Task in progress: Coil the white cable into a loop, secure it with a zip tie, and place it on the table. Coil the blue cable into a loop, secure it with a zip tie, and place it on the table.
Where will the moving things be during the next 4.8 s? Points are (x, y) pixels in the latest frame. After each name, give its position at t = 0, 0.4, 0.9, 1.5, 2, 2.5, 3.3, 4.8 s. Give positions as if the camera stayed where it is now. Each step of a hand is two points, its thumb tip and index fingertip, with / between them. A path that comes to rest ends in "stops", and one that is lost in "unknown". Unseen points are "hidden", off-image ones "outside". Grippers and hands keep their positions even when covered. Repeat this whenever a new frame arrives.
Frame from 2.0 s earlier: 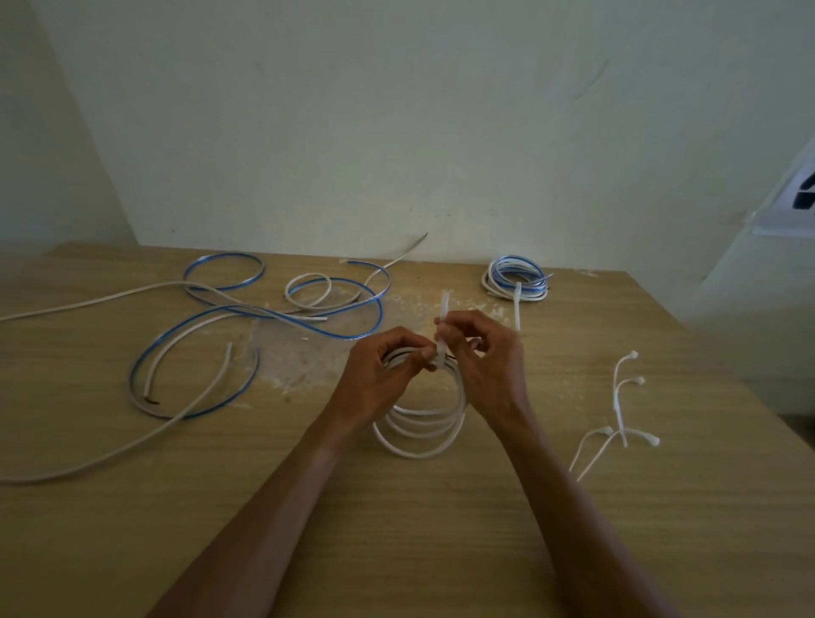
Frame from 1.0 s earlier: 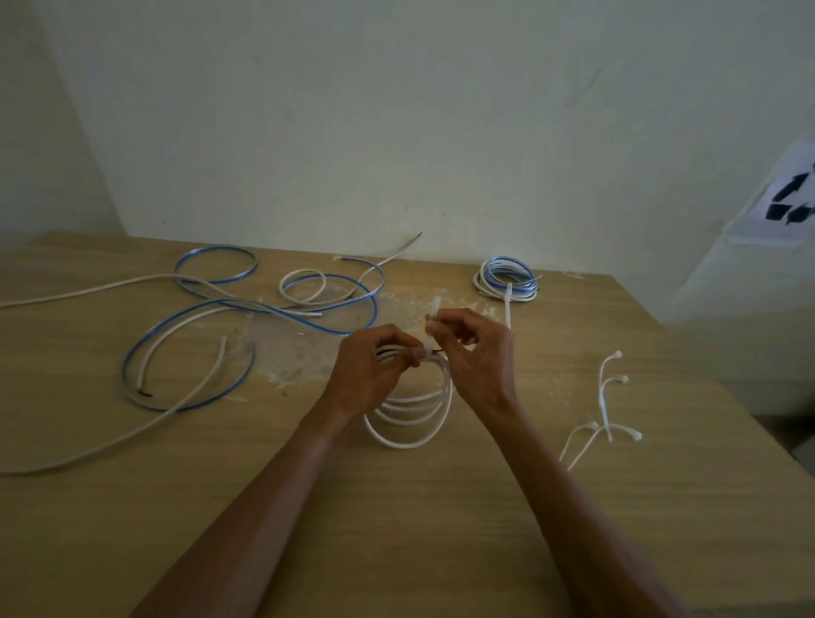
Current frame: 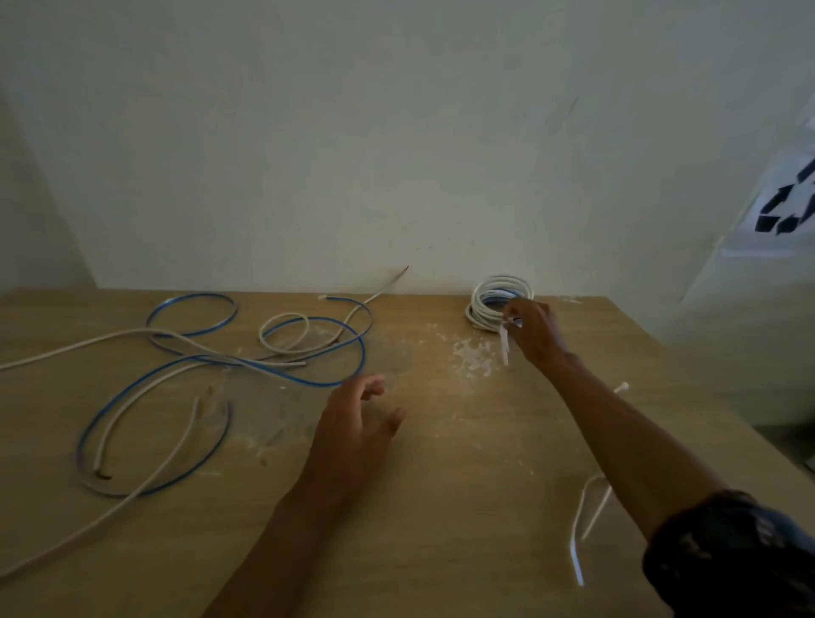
blue cable: (140, 378) (195, 361) (383, 382) (364, 246) (478, 244) (434, 252) (375, 350) (381, 371)
left hand: (404, 413)/(384, 380) (344, 411)/(346, 394) (363, 372)/(365, 366) (285, 315)/(291, 326) (373, 219)/(378, 192) (344, 257)/(336, 241) (295, 333)/(305, 340) (290, 346)/(283, 371)
right hand: (512, 331)/(511, 329) (457, 325)/(477, 298) (440, 340)/(434, 336) (482, 339)/(464, 346) (393, 381)/(392, 372) (383, 407)/(379, 426) (438, 342)/(416, 356) (450, 376)/(460, 388)

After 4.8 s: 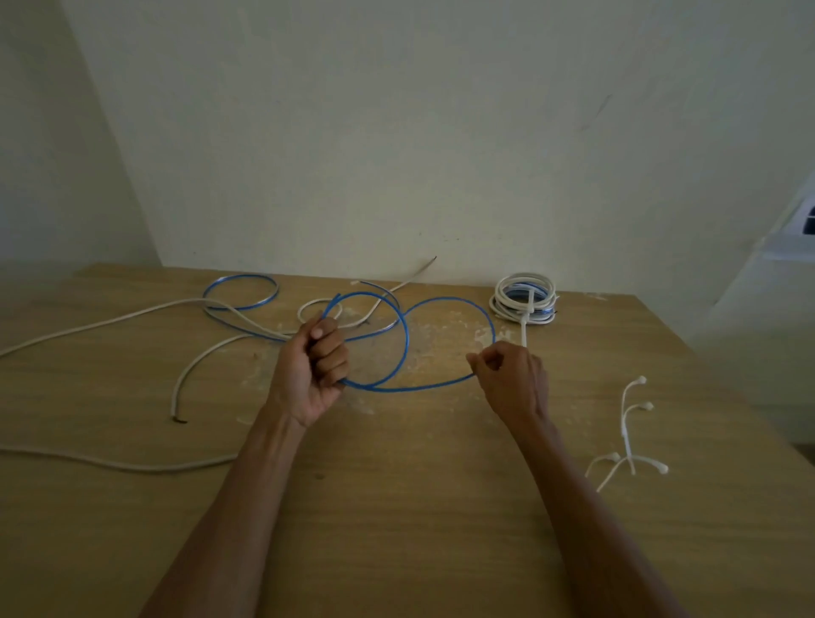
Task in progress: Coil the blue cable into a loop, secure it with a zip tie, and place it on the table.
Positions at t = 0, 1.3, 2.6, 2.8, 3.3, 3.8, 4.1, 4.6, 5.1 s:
blue cable: (405, 350) (411, 376) (386, 351) (377, 349) (408, 364) (425, 371) (423, 368) (411, 366) (411, 376)
left hand: (326, 318)/(320, 338) (386, 345)/(389, 350) (329, 329)/(337, 354) (324, 325)/(341, 326) (363, 334)/(365, 358) (389, 351)/(400, 369) (386, 346)/(400, 362) (370, 331)/(383, 348) (358, 334)/(380, 325)
right hand: (468, 356)/(477, 368) (452, 339)/(464, 308) (432, 366)/(423, 354) (439, 358)/(427, 345) (447, 343)/(435, 347) (449, 337)/(440, 335) (442, 338)/(440, 335) (442, 350)/(434, 361) (447, 351)/(431, 366)

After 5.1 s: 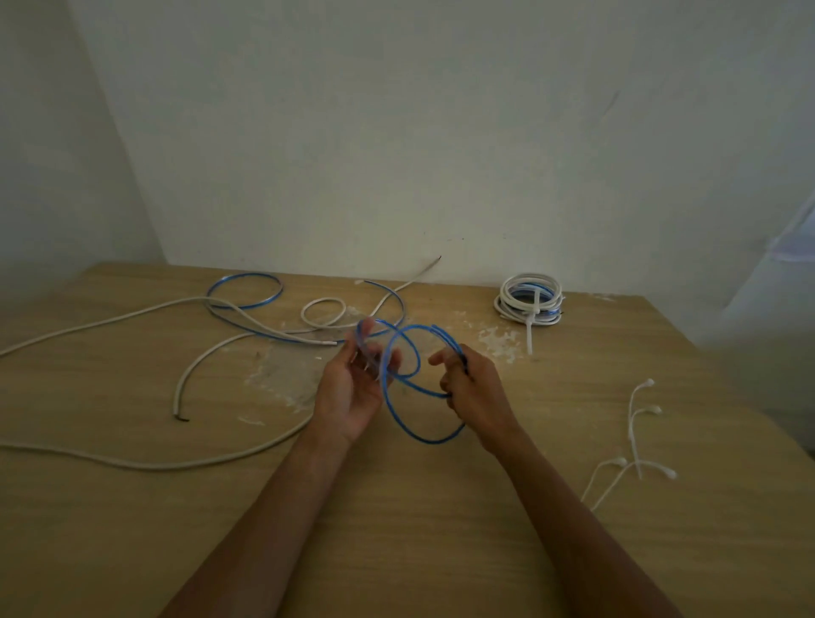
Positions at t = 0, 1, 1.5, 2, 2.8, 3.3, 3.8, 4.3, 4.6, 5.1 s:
blue cable: (414, 376) (373, 344) (404, 378) (413, 404) (405, 387) (408, 405) (447, 407) (479, 427) (471, 427) (396, 378)
white zip tie: (595, 473) (595, 473) (595, 473) (595, 473) (595, 473) (595, 473) (595, 473) (595, 473) (592, 487) (449, 366)
left hand: (360, 334)/(383, 324) (319, 324)/(321, 345) (364, 332)/(371, 359) (414, 349)/(426, 371) (374, 347)/(395, 337) (392, 355)/(409, 339) (424, 355)/(439, 378) (454, 379)/(454, 402) (443, 379)/(444, 403) (358, 354)/(369, 373)
right hand: (451, 352)/(433, 366) (501, 331)/(482, 337) (479, 330)/(476, 325) (427, 363)/(416, 352) (427, 359)/(422, 321) (418, 365)/(405, 343) (474, 351)/(452, 363) (575, 383)/(581, 391) (614, 468)/(605, 458) (470, 367)/(481, 366)

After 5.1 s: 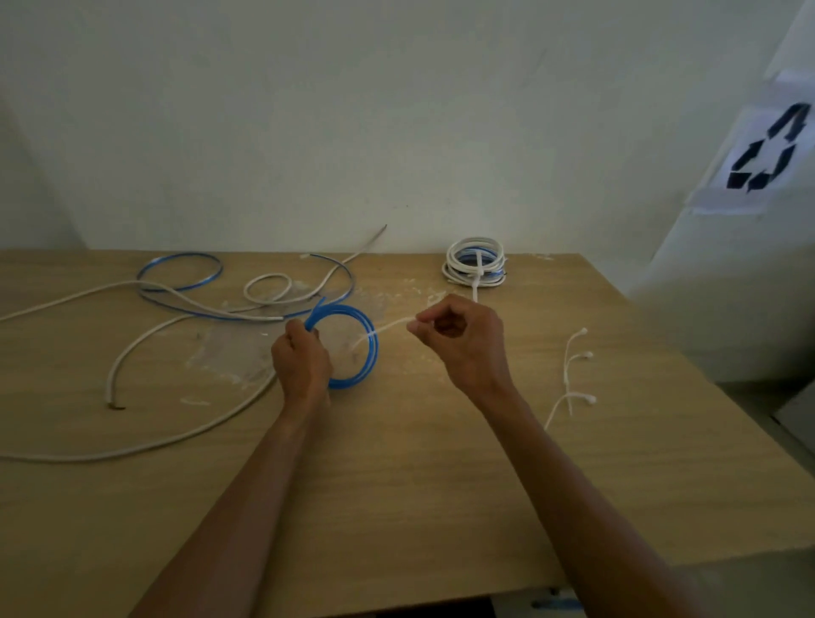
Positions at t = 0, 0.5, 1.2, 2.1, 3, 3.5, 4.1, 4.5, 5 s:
blue cable: (343, 345) (372, 354) (376, 363) (379, 350) (381, 352) (377, 353) (405, 368) (398, 367) (395, 372)
white zip tie: (388, 326) (357, 309) (355, 298) (393, 317) (387, 326) (388, 331) (407, 344) (404, 342) (399, 340)
left hand: (301, 325)/(315, 342) (342, 316)/(366, 331) (358, 307)/(366, 307) (380, 318)/(384, 302) (382, 324)/(383, 314) (389, 331)/(384, 332) (404, 330)/(414, 331) (392, 328)/(403, 316) (386, 320)/(405, 317)
right hand: (412, 327)/(423, 325) (367, 348)/(370, 331) (379, 328)/(392, 299) (402, 318)/(399, 313) (398, 321)/(396, 317) (397, 322)/(394, 318) (412, 319)/(412, 322) (406, 317)/(408, 318) (402, 311)/(408, 316)

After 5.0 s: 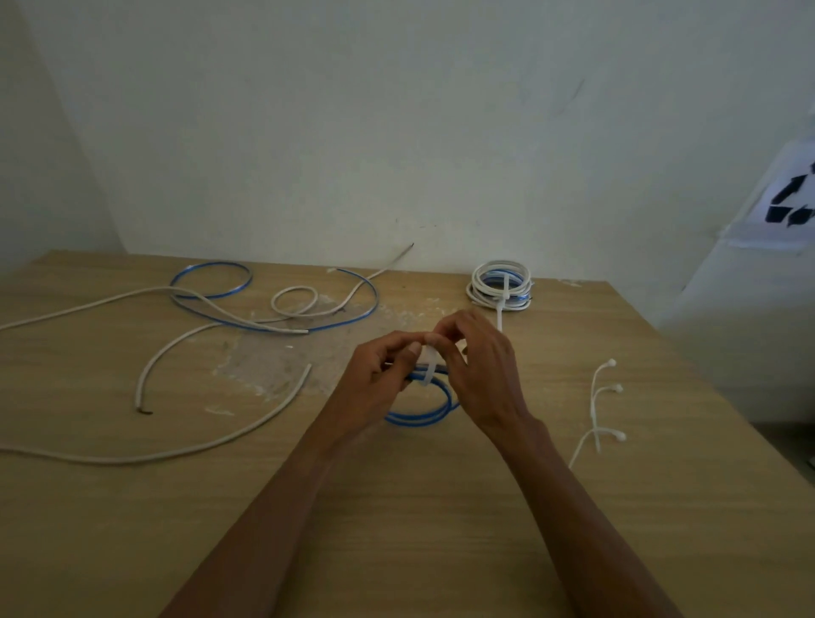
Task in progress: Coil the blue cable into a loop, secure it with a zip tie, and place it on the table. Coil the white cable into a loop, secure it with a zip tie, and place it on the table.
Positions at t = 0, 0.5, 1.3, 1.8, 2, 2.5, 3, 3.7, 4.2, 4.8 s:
blue cable: (422, 395) (427, 393) (399, 379) (412, 386) (407, 385) (406, 375) (406, 407) (391, 398) (505, 268) (496, 271)
white zip tie: (429, 364) (439, 335) (391, 312) (425, 319) (422, 317) (426, 314) (461, 338) (437, 361) (509, 286) (507, 293)
long white cable: (76, 460) (76, 460) (76, 460) (76, 460) (76, 460) (76, 460) (76, 460) (76, 460) (76, 460) (31, 431)
left hand: (414, 342)/(433, 340) (421, 341)/(436, 353) (389, 325)/(404, 330) (416, 335)/(421, 348) (414, 337)/(420, 347) (397, 332)/(403, 331) (401, 339)/(408, 361) (377, 341)/(381, 353) (342, 371)/(310, 345) (393, 354)/(375, 344)
right hand: (431, 334)/(437, 339) (461, 289)/(460, 299) (421, 346)/(418, 343) (426, 302)/(423, 307) (423, 303)/(418, 311) (440, 296)/(438, 303) (412, 351)/(420, 361) (455, 348)/(456, 348) (509, 308)/(508, 311) (390, 349)/(389, 333)

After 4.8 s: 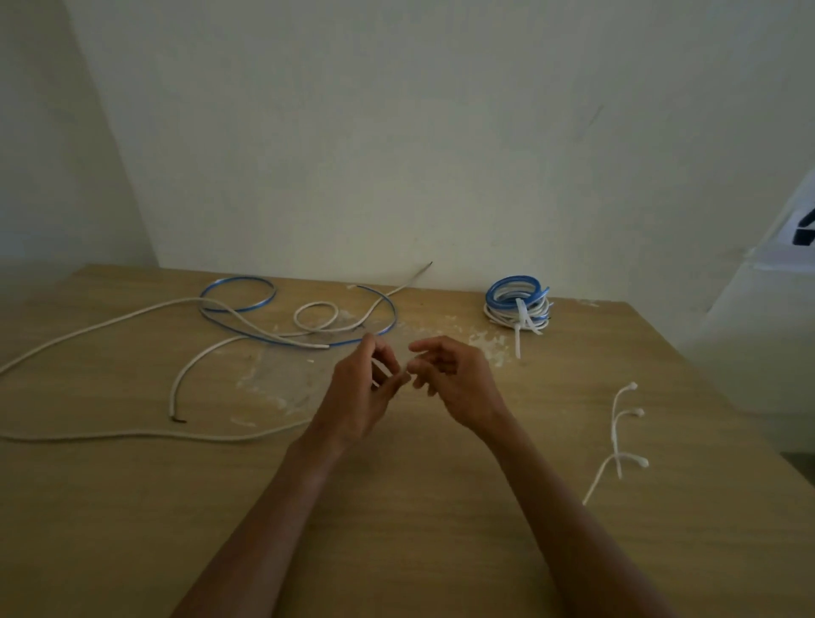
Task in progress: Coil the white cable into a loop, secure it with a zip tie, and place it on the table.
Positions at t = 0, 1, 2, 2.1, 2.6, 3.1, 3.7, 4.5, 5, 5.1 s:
long white cable: (89, 437) (187, 376) (203, 368) (205, 373) (218, 397) (331, 318) (403, 318) (330, 335) (384, 373) (396, 378)
left hand: (413, 371)/(395, 361) (410, 360)/(414, 356) (395, 354)/(409, 379) (382, 343)/(399, 365) (331, 299)/(336, 328) (169, 243)/(181, 253) (378, 322)/(411, 338) (276, 326)/(275, 337) (343, 339)/(330, 369) (360, 344)/(351, 376)
right hand: (410, 366)/(409, 351) (422, 377)/(406, 371) (462, 339)/(463, 341) (448, 347)/(450, 352) (366, 418)/(364, 371) (461, 345)/(467, 370) (393, 359)/(378, 338) (441, 346)/(435, 347) (483, 335)/(474, 328) (459, 346)/(446, 334)

